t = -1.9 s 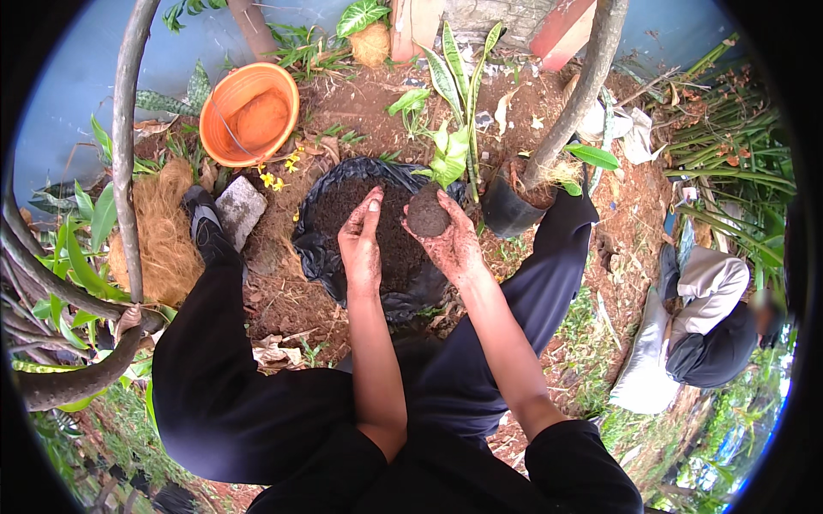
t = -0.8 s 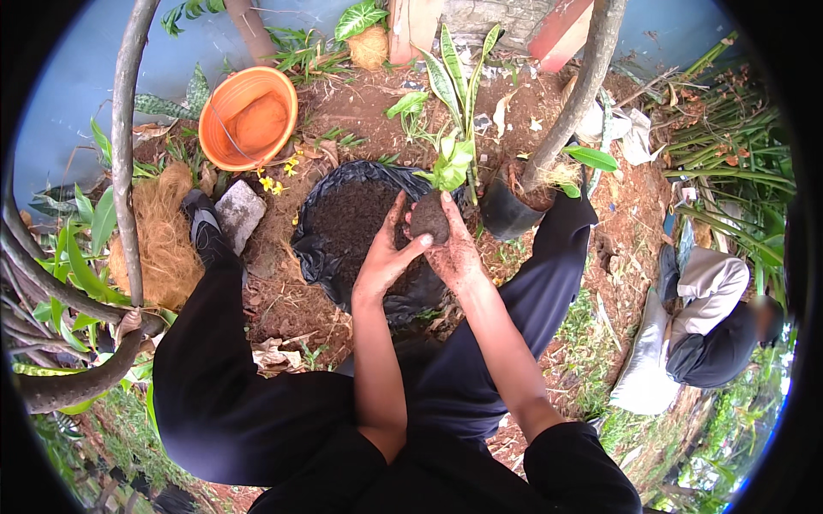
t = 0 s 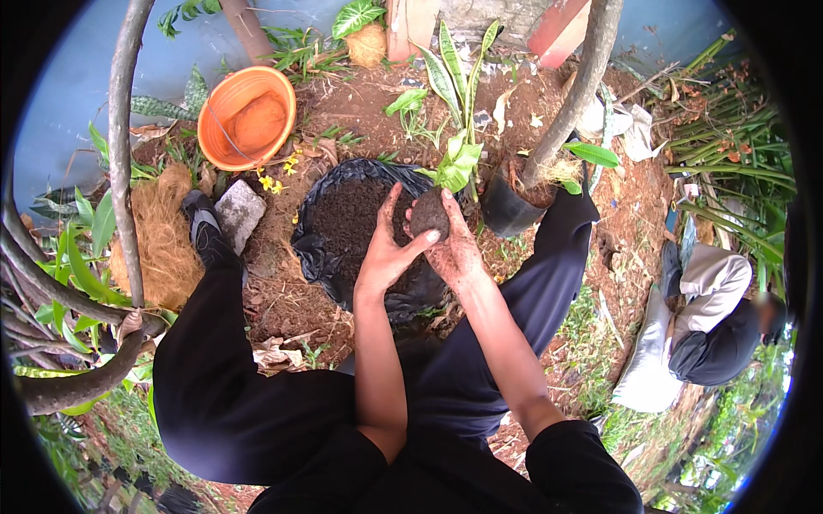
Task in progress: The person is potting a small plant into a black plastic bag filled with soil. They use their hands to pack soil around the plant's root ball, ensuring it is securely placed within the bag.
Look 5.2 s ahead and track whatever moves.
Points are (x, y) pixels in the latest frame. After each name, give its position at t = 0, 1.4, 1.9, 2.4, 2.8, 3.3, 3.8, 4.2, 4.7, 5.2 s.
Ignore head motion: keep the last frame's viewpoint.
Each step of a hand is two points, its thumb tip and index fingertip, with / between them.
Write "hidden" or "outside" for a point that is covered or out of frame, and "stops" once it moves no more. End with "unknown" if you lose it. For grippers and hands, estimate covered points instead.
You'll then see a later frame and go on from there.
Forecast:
small leafy plant with soil root ball: (430, 213) (429, 219) (435, 220) (428, 217) (427, 217) (426, 216) (425, 217) (419, 222) (384, 226) (410, 210)
left hand: (437, 234)/(396, 189) (415, 216)/(399, 189) (428, 224)/(400, 190) (405, 213)/(397, 190) (423, 223)/(400, 192) (422, 226)/(392, 192) (423, 226)/(401, 195) (411, 220)/(405, 196) (353, 206)/(380, 198) (397, 202)/(387, 187)
right hand: (448, 196)/(428, 194) (444, 197)/(423, 197) (446, 199)/(427, 198) (442, 194)/(424, 194) (438, 196)/(419, 196) (444, 194)/(419, 197) (448, 195)/(427, 190) (440, 198)/(422, 193) (425, 198)/(405, 193) (439, 195)/(410, 193)

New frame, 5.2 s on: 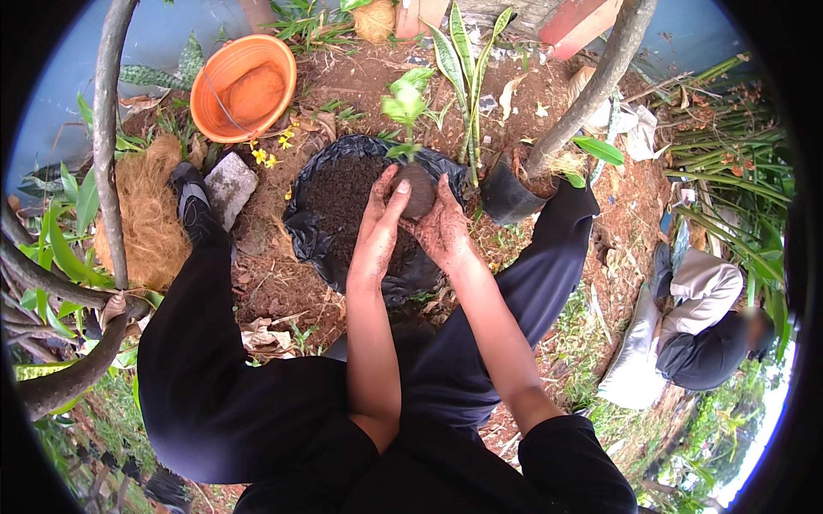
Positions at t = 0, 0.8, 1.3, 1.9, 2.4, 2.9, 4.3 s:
small leafy plant with soil root ball: (413, 190) (385, 216) (383, 217) (394, 198) (384, 220) (385, 229) (420, 191)
left hand: (402, 181)/(389, 166) (363, 189)/(382, 191) (366, 187)/(376, 192) (358, 174)/(376, 173) (343, 183)/(383, 187) (360, 184)/(376, 208) (369, 223)/(355, 215)
right hand: (444, 177)/(413, 173) (376, 227)/(415, 173) (378, 237)/(410, 173) (410, 194)/(399, 189) (405, 196)/(379, 214) (389, 217)/(385, 219) (458, 169)/(428, 165)

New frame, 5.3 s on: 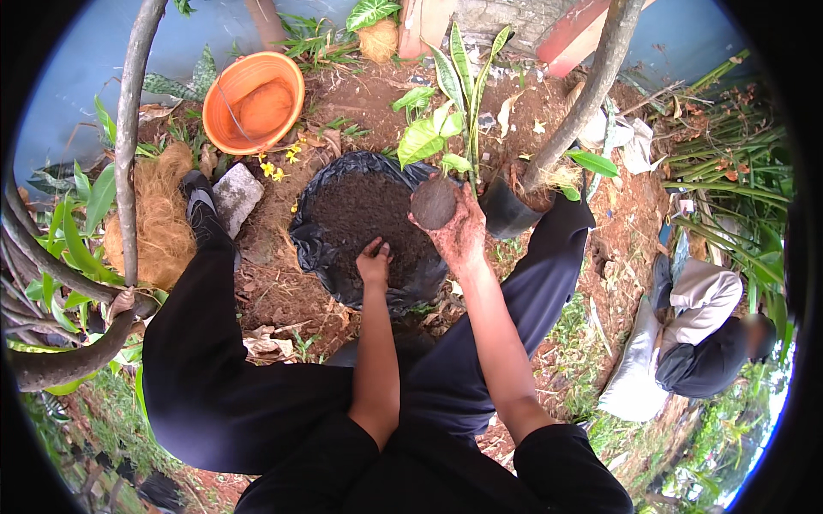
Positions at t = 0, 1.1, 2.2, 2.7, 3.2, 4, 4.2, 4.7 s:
left hand: (382, 245)/(379, 239) (378, 199)/(379, 196) (401, 197)/(401, 176) (428, 206)/(418, 180) (416, 207)/(409, 180) (420, 217)/(421, 188) (429, 219)/(427, 191) (421, 214)/(427, 191)
right hand: (469, 185)/(436, 177) (454, 189)/(431, 186) (451, 185)/(431, 185) (444, 194)/(422, 188) (443, 192)/(420, 186) (451, 191)/(428, 184) stops

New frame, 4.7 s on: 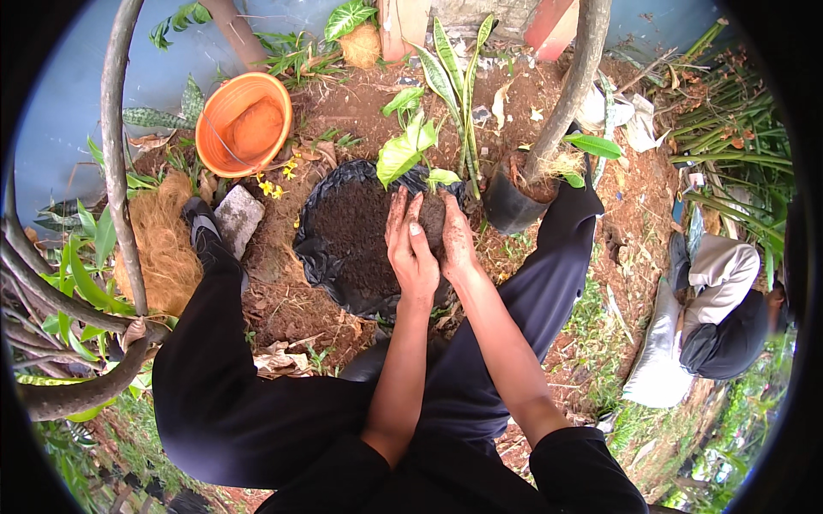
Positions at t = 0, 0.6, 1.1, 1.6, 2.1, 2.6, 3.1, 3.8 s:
small leafy plant with soil root ball: (431, 218) (400, 233) (408, 234) (411, 234) (423, 234) (419, 233) (426, 233) (418, 237)
left hand: (411, 221)/(416, 196) (367, 218)/(382, 196) (352, 208)/(377, 188) (340, 206)/(378, 185) (374, 201)/(413, 188) (343, 207)/(380, 180) (401, 205)/(392, 188) (389, 208)/(398, 198)
right hand: (444, 193)/(423, 190) (412, 215)/(398, 220) (424, 209)/(407, 211) (426, 206)/(406, 206) (438, 208)/(417, 207) (437, 201)/(408, 207) (437, 208)/(415, 201) (421, 215)/(402, 212)

